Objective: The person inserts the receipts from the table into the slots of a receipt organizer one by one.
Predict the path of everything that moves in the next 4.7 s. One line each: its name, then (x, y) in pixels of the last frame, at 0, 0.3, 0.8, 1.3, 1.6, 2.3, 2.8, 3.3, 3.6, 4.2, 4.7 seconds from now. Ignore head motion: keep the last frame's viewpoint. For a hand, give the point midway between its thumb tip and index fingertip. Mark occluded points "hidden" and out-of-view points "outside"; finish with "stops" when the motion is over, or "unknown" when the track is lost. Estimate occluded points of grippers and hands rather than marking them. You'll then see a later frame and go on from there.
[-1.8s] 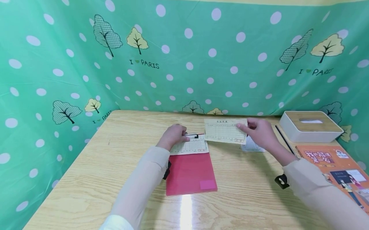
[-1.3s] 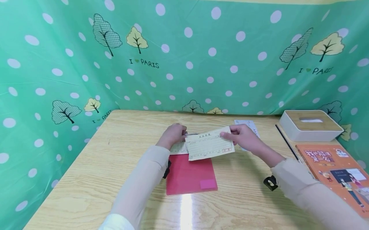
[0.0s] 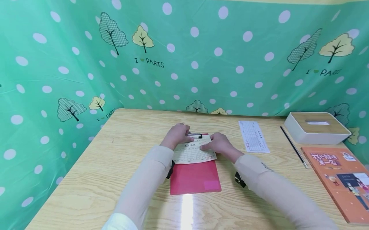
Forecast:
yellow receipt: (194, 153) (193, 151) (193, 149) (193, 146) (192, 145) (193, 145) (194, 145) (195, 146) stops
right hand: (203, 148) (203, 148) (203, 146) (202, 144) (201, 146) (202, 144) (202, 144) (206, 146) (209, 147) (219, 139) (251, 135)

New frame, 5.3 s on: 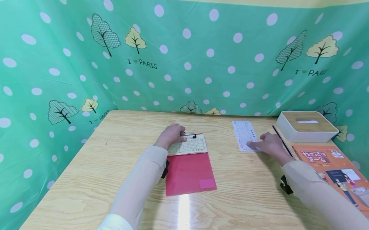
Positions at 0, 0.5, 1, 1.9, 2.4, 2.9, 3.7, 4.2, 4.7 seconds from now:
white receipt: (246, 135) (247, 135) (246, 134) (247, 131) (230, 137) (207, 147) (187, 150) stops
right hand: (256, 142) (254, 146) (254, 147) (256, 133) (242, 131) (216, 138) (197, 144) (194, 147) (194, 147)

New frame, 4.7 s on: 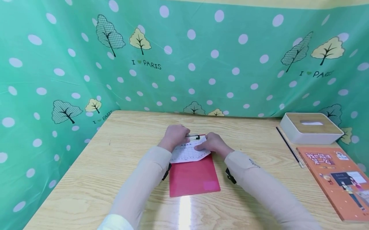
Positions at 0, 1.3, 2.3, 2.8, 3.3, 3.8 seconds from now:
right hand: (197, 148) (197, 146) (197, 147) (200, 146) (204, 141) (201, 142)

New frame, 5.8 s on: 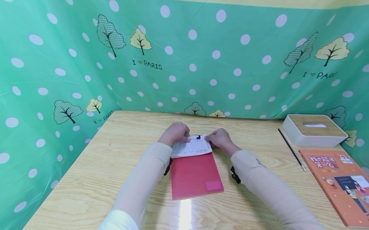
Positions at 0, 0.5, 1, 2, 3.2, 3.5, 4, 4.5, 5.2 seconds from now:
white receipt: (191, 148) (191, 148) (191, 148) (191, 149) (190, 149) (190, 149) (191, 149) (192, 150) (210, 150)
red clipboard: (195, 165) (195, 166) (195, 166) (195, 166) (195, 166) (195, 166) (195, 166) (196, 167) (213, 167)
left hand: (185, 141) (185, 141) (185, 141) (186, 142) (185, 142) (186, 142) (184, 145) (179, 149) (197, 148)
right hand: (206, 141) (204, 143) (203, 143) (199, 148) (199, 148) (199, 148) (200, 148) (203, 151) (220, 152)

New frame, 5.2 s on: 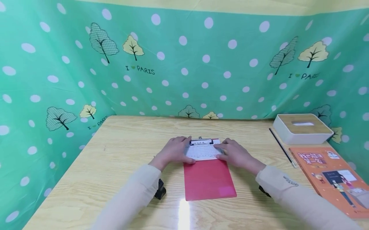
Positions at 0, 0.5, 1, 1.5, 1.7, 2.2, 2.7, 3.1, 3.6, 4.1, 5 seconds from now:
white receipt: (204, 151) (206, 151) (205, 151) (204, 151) (204, 151) (204, 150) (205, 147) (205, 145) (203, 144) stops
red clipboard: (208, 168) (209, 168) (208, 167) (207, 168) (208, 168) (207, 168) (208, 165) (209, 162) (205, 161) stops
left hand: (191, 150) (196, 148) (196, 148) (195, 148) (195, 149) (191, 158) (197, 165) (197, 162) (194, 160) stops
right hand: (214, 153) (205, 142) (200, 142) (200, 143) (202, 142) (214, 162) (217, 167) (218, 164) (215, 163) unknown

